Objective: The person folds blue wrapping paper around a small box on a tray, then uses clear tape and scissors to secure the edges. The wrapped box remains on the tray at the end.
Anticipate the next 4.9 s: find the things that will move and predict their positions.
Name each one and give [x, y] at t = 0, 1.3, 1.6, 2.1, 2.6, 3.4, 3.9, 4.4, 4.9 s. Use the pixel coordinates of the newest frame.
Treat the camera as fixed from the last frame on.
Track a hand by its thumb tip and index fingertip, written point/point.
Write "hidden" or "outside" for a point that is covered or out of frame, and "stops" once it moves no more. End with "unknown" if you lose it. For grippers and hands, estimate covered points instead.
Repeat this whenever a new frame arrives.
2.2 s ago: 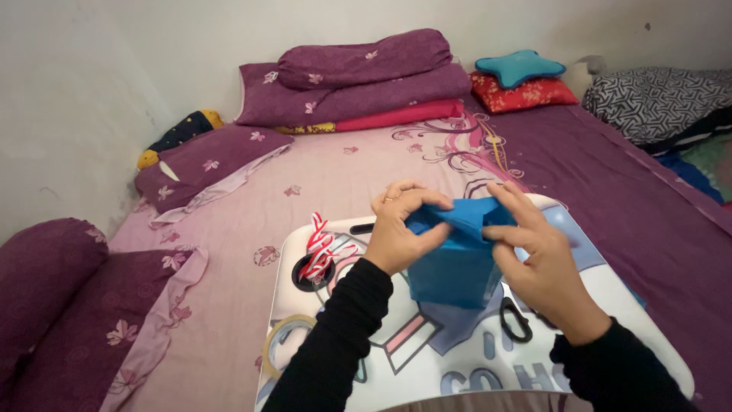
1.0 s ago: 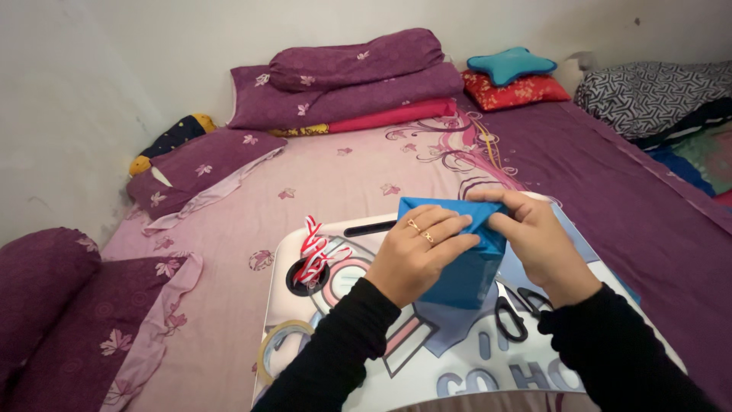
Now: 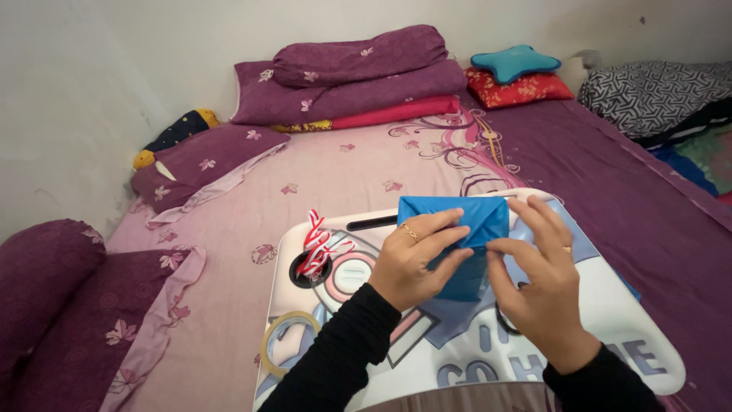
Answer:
box wrapped in blue paper: [457, 245] [452, 234] [450, 239] [451, 246] [446, 243] [452, 271] [453, 281] stops
left hand: [467, 253]/[464, 230] [466, 183]/[464, 167] [460, 189]/[466, 168] [446, 227]/[458, 213] [452, 246]/[455, 228] [459, 258]/[461, 237] [452, 301]/[431, 239] [452, 307]/[449, 271] [446, 286]/[452, 255]
right hand: [491, 253]/[492, 244] [472, 177]/[473, 171] [467, 183]/[480, 169] [464, 249]/[470, 193] [465, 254]/[466, 200] [475, 253]/[458, 215] [483, 300]/[468, 250] [478, 304]/[461, 269] [473, 297]/[460, 251]

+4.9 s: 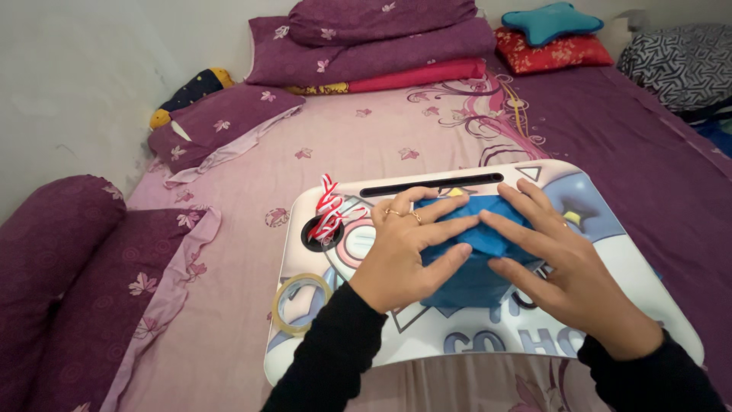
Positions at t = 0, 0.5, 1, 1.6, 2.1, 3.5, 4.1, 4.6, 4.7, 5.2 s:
left hand: [467, 255]/[475, 224] [467, 212]/[478, 190] [469, 208]/[475, 186] [460, 216]/[475, 199] [480, 283]/[484, 228] [484, 267]/[486, 242] [493, 247]/[490, 227] [491, 243]/[489, 225] [489, 237]/[489, 221] [489, 235]/[490, 223]
right hand: [494, 268]/[485, 219] [502, 196]/[494, 174] [494, 191]/[484, 180] [484, 224]/[483, 176] [490, 272]/[480, 200] [503, 259]/[520, 226] [510, 252]/[512, 236] [513, 234]/[521, 222] [509, 238]/[519, 221] [496, 231]/[505, 221]

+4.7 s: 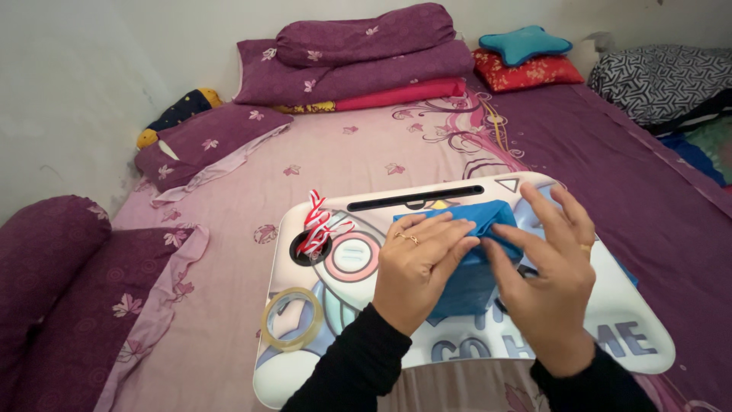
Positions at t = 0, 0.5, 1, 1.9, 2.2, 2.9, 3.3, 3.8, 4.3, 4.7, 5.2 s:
box wrapped in blue paper: [463, 257] [463, 258] [462, 259] [440, 239] [440, 241] [447, 242] [444, 239] [446, 242] stops
left hand: [470, 243]/[469, 227] [470, 240]/[471, 229] [472, 251]/[472, 230] [449, 224]/[452, 211] [453, 239]/[446, 219] [461, 237]/[441, 177] [451, 249]/[423, 184] [443, 240]/[446, 208] [451, 240]/[449, 219] [462, 230]/[453, 221] [459, 216]/[453, 217]
right hand: [490, 243]/[498, 226] [477, 237]/[485, 227] [481, 248]/[481, 243] [451, 237]/[436, 189] [452, 240]/[443, 186] [462, 224]/[453, 195] [461, 229]/[449, 200] [460, 233]/[450, 202] [472, 220]/[454, 201] stops

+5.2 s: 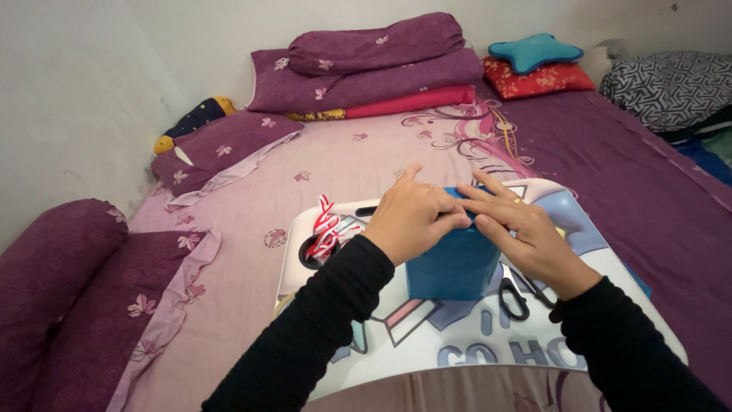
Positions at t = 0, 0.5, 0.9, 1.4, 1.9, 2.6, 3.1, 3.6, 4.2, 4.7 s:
left hand: [463, 220]/[457, 222] [459, 227]/[457, 211] [449, 219]/[454, 213] [448, 219]/[453, 213] [444, 226]/[454, 216] [455, 243]/[458, 234] [453, 243]/[445, 234] [447, 244]/[439, 234] [447, 240]/[442, 229] [450, 236]/[441, 225]
right hand: [479, 221]/[461, 208] [483, 216]/[473, 203] [476, 216]/[460, 193] [474, 216]/[459, 196] [473, 219]/[463, 206] [475, 250]/[468, 233] [463, 246]/[458, 231] [453, 268]/[445, 210] [458, 240]/[472, 192] [487, 183]/[482, 179]

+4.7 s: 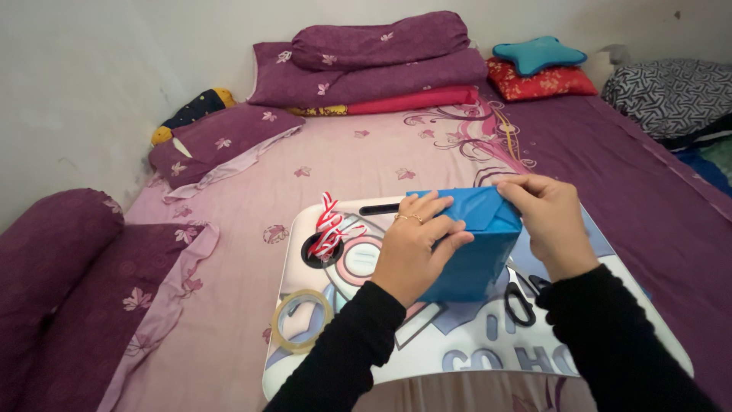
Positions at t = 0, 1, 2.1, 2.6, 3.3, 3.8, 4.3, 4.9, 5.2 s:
box wrapped in blue paper: [467, 244] [467, 246] [464, 245] [463, 244] [465, 245] [463, 245] [465, 247] [475, 231] [475, 231]
roll of clear tape: [303, 320] [303, 320] [303, 320] [303, 320] [303, 320] [303, 320] [303, 320] [281, 325] [274, 327]
left hand: [467, 239]/[458, 228] [468, 242]/[459, 230] [469, 217]/[467, 208] [467, 219]/[466, 209] [471, 221]/[469, 210] [478, 232]/[474, 217] [476, 255]/[478, 227] [346, 313]/[304, 280] [343, 279]/[322, 277]
right hand: [502, 186]/[496, 183] [493, 212]/[487, 186] [469, 247]/[475, 212] [469, 253]/[475, 218] [480, 266]/[479, 220] [488, 245]/[490, 217] [482, 253]/[471, 213] [397, 270]/[384, 259] [352, 273]/[347, 265]

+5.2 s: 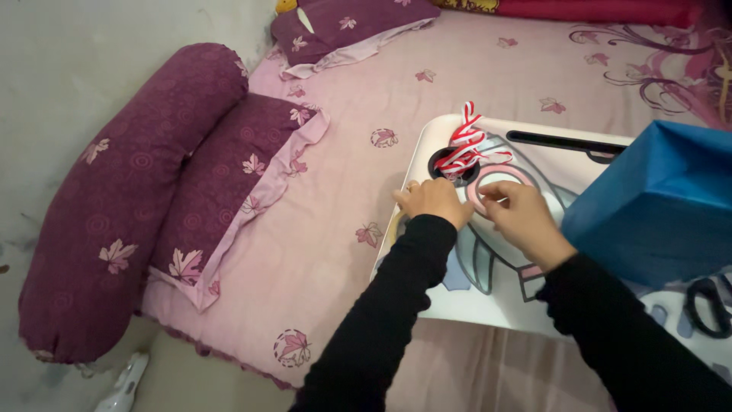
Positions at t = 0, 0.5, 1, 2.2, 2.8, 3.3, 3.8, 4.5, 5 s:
roll of clear tape: [396, 231] [400, 232] [440, 251] outside outside outside outside outside outside
black-handled scissors: [711, 300] [711, 300] [711, 300] [711, 300] [711, 312] outside outside outside outside
left hand: [469, 205]/[444, 196] [455, 192]/[455, 198] [467, 195]/[465, 190] outside outside outside outside outside outside
right hand: [486, 202]/[481, 191] [472, 189]/[471, 183] [483, 178]/[480, 178] outside [684, 309]/[709, 281] outside outside outside outside

